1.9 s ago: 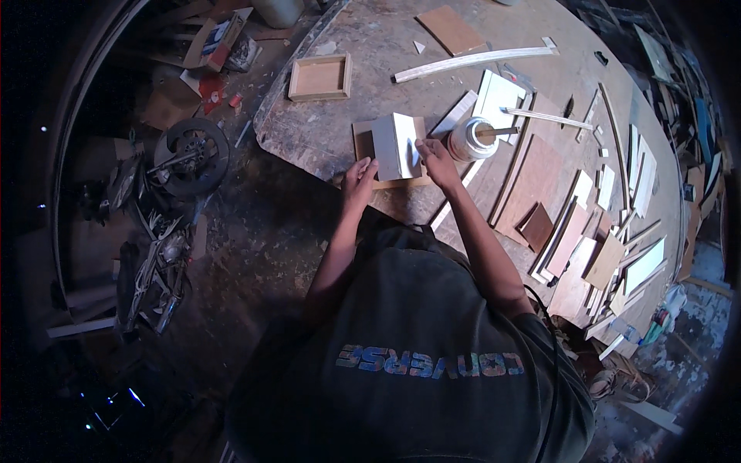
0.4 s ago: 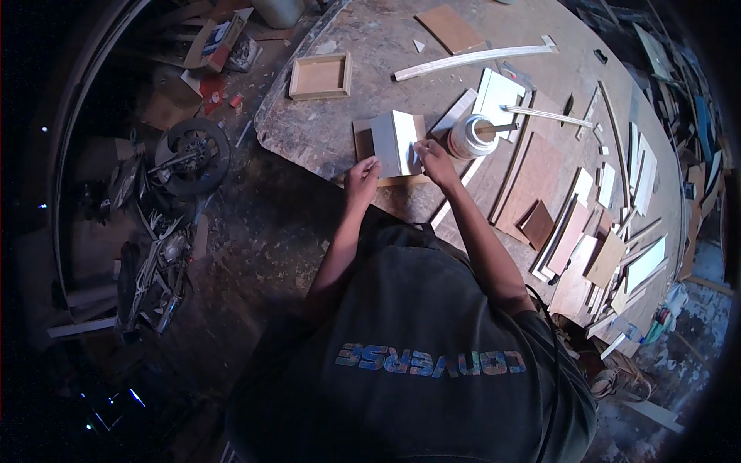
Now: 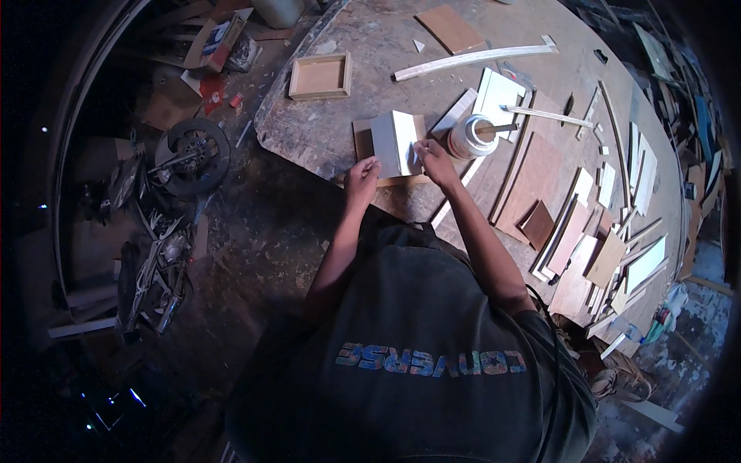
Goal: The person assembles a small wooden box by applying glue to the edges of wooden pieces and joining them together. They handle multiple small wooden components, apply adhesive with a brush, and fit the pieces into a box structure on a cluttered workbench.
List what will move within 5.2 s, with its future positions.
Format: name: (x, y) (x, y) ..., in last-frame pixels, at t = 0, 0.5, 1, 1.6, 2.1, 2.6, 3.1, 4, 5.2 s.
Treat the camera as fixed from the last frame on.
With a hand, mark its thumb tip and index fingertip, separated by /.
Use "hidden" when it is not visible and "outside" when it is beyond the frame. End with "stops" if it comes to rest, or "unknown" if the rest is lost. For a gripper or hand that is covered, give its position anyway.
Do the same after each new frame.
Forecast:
L-shaped white plywood piece: (396, 144) (395, 144) (394, 143) (398, 140) (406, 139) (434, 179) (427, 186) (476, 207) (528, 212)
left hand: (377, 163)/(374, 158) (378, 164)/(374, 158) (382, 164)/(376, 158) (376, 162)/(373, 158) (369, 161)/(367, 159) (389, 142)/(404, 138) (371, 150)/(405, 143) (466, 165)/(482, 177) (504, 206)/(493, 198)
right hand: (416, 145)/(416, 149) (412, 144)/(424, 140) (389, 150)/(418, 130) (396, 143)/(420, 131) (418, 140)/(424, 132) (471, 162)/(417, 160) (452, 180)/(414, 181) (501, 208)/(494, 201) (535, 217)/(545, 213)

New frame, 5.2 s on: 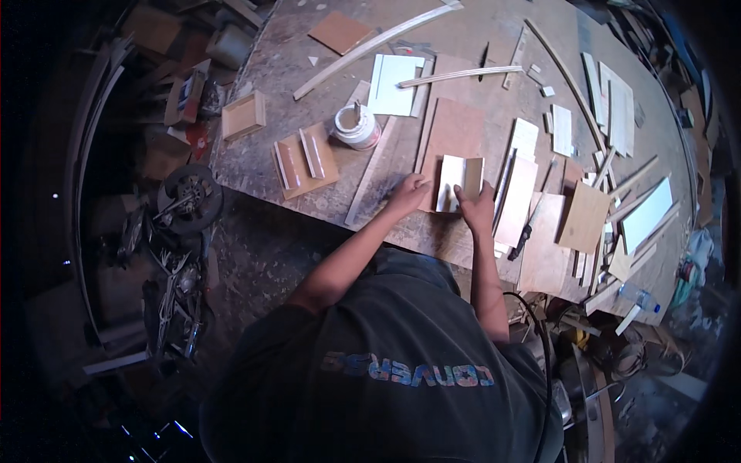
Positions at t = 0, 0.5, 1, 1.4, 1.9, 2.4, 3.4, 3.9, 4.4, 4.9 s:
L-shaped white plywood piece: (460, 184) (466, 184) (441, 160) (436, 158) (435, 159) (420, 160) (396, 161) stops
flat glue applicator stick: (358, 113) (358, 113) (358, 113) (358, 113) (358, 113) (358, 113) (376, 130) (386, 141) (328, 161) (329, 147)
small brown plywood divider: (287, 166) (287, 166) (287, 166) (287, 166) (287, 166) (287, 166) (284, 165) (279, 159) (284, 147) (283, 147)
left hand: (429, 184)/(422, 179) (393, 188)/(391, 183) (375, 193)/(375, 187) (371, 194)/(371, 189) (365, 190)/(366, 187) (340, 187)/(344, 183) (284, 167)/(284, 167) (267, 161)/(277, 154) (281, 145)/(290, 139) (281, 144)/(289, 138)
right hand: (458, 187)/(478, 181) (473, 183)/(486, 184) (439, 166)/(459, 158) (434, 167)/(454, 159) (435, 166)/(464, 152) (415, 153)/(439, 135) (401, 129)/(410, 133) (407, 165)/(416, 165) (370, 182)/(362, 199) (370, 169)/(363, 180)

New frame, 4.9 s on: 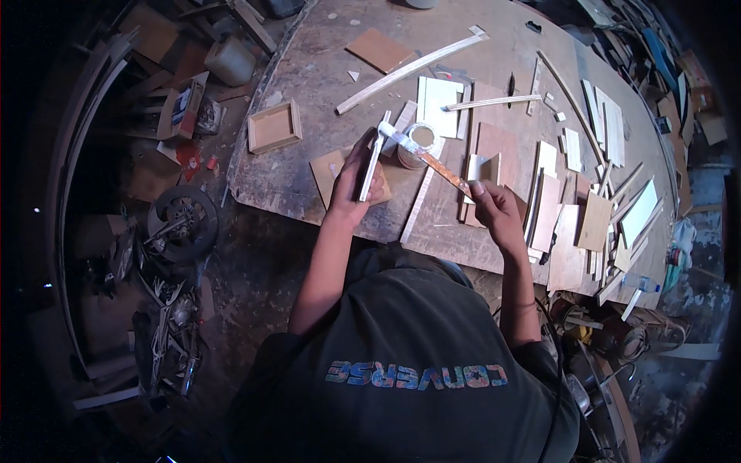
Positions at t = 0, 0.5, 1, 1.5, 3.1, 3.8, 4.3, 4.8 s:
flat glue applicator stick: (428, 161) (422, 200) (435, 145) (408, 215) (435, 131) stops
small brown plywood divider: (374, 157) (373, 157) (372, 162) (371, 160) (315, 183) (328, 178) stops
left hand: (364, 154)/(375, 149) (362, 152)/(371, 131) (363, 157)/(376, 137) (362, 155)/(374, 132) (322, 185)/(308, 172) (337, 185)/(321, 168) (340, 186)/(325, 170) (338, 181)/(318, 171)
right hand: (478, 184)/(461, 195) (478, 208)/(482, 230) (472, 184)/(463, 191) (458, 234)/(455, 236) (447, 139)/(456, 125) (462, 166)/(467, 151) (443, 177)/(447, 162) (427, 194)/(432, 178)

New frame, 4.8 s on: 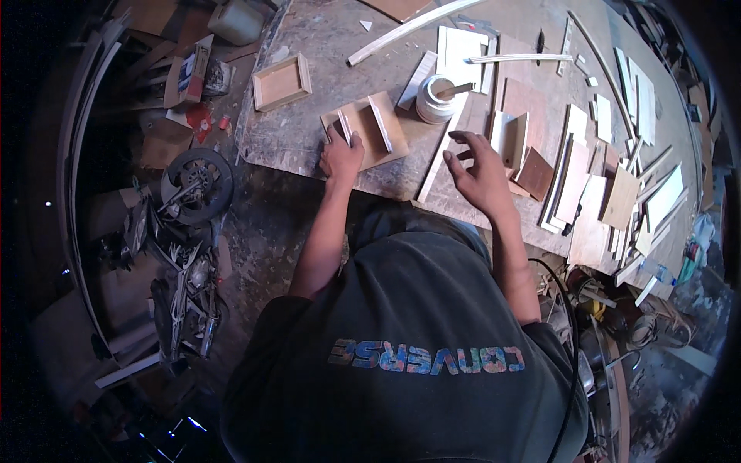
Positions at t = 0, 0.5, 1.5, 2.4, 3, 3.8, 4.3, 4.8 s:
left hand: (353, 136)/(331, 126) (350, 150)/(342, 137) (355, 164)/(348, 152) (354, 158)/(349, 140) (363, 168)/(342, 140) (357, 168)/(345, 149) stops
right hand: (448, 155)/(455, 137) (342, 153)/(362, 126) (355, 149)/(363, 117) (353, 132)/(371, 115) (358, 167)/(374, 163) (360, 162)/(369, 165) (358, 157)/(367, 165) (354, 162)/(375, 162)

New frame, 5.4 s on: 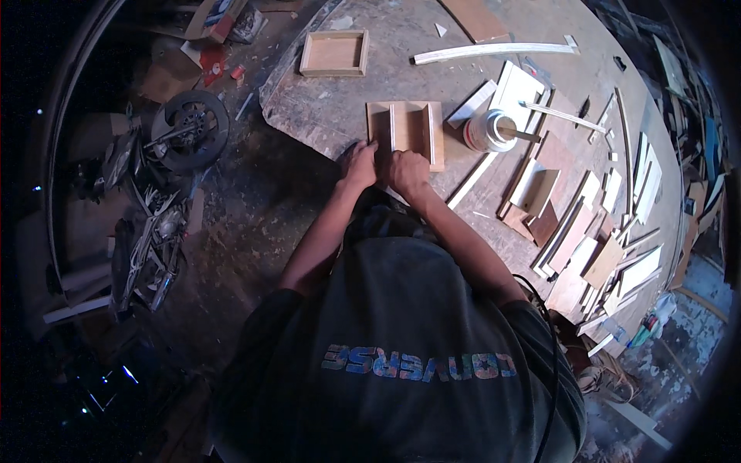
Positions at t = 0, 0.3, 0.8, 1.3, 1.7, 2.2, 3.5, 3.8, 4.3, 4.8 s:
left hand: (372, 162)/(375, 143) (375, 163)/(375, 143) (376, 162)/(376, 142) (376, 160)/(375, 140) (380, 159)/(377, 139) (387, 167)/(378, 138) stops
right hand: (392, 159)/(397, 165) (391, 158)/(396, 166) (391, 159)/(397, 165) (391, 159)/(398, 163) (392, 157)/(398, 163) (417, 153)/(434, 145) (393, 129)/(400, 133) stops

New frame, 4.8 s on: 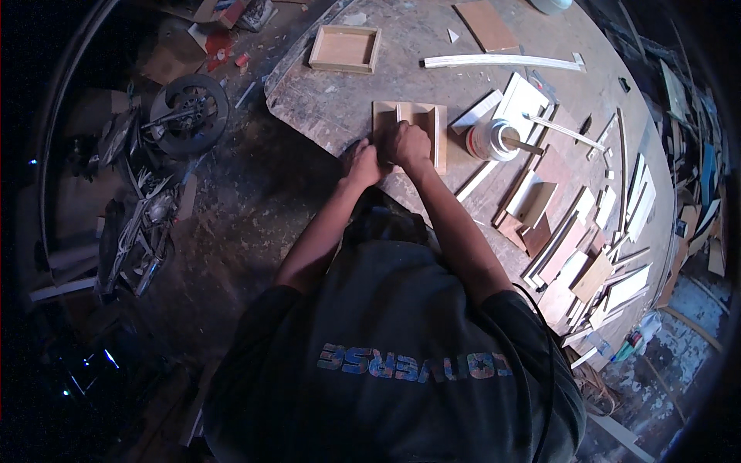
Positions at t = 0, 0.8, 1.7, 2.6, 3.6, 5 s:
flat glue applicator stick: (523, 146) (523, 146) (523, 146) (523, 146) (535, 163) (523, 180)
small brown plywood divider: (397, 131) (397, 129) (396, 129) (399, 157) stops
plywood base with upright panel: (410, 137) (410, 137) (408, 137) (408, 152) stops
left hand: (391, 165)/(383, 148) (390, 165)/(385, 140) (392, 165)/(384, 135) (371, 177)/(376, 166) (367, 162)/(364, 160) (379, 136)/(371, 124)
right hand: (397, 130)/(403, 134) (390, 134)/(409, 140) (392, 156)/(405, 142) (454, 184)/(460, 176) (549, 171)/(547, 175) (540, 208)/(526, 214)

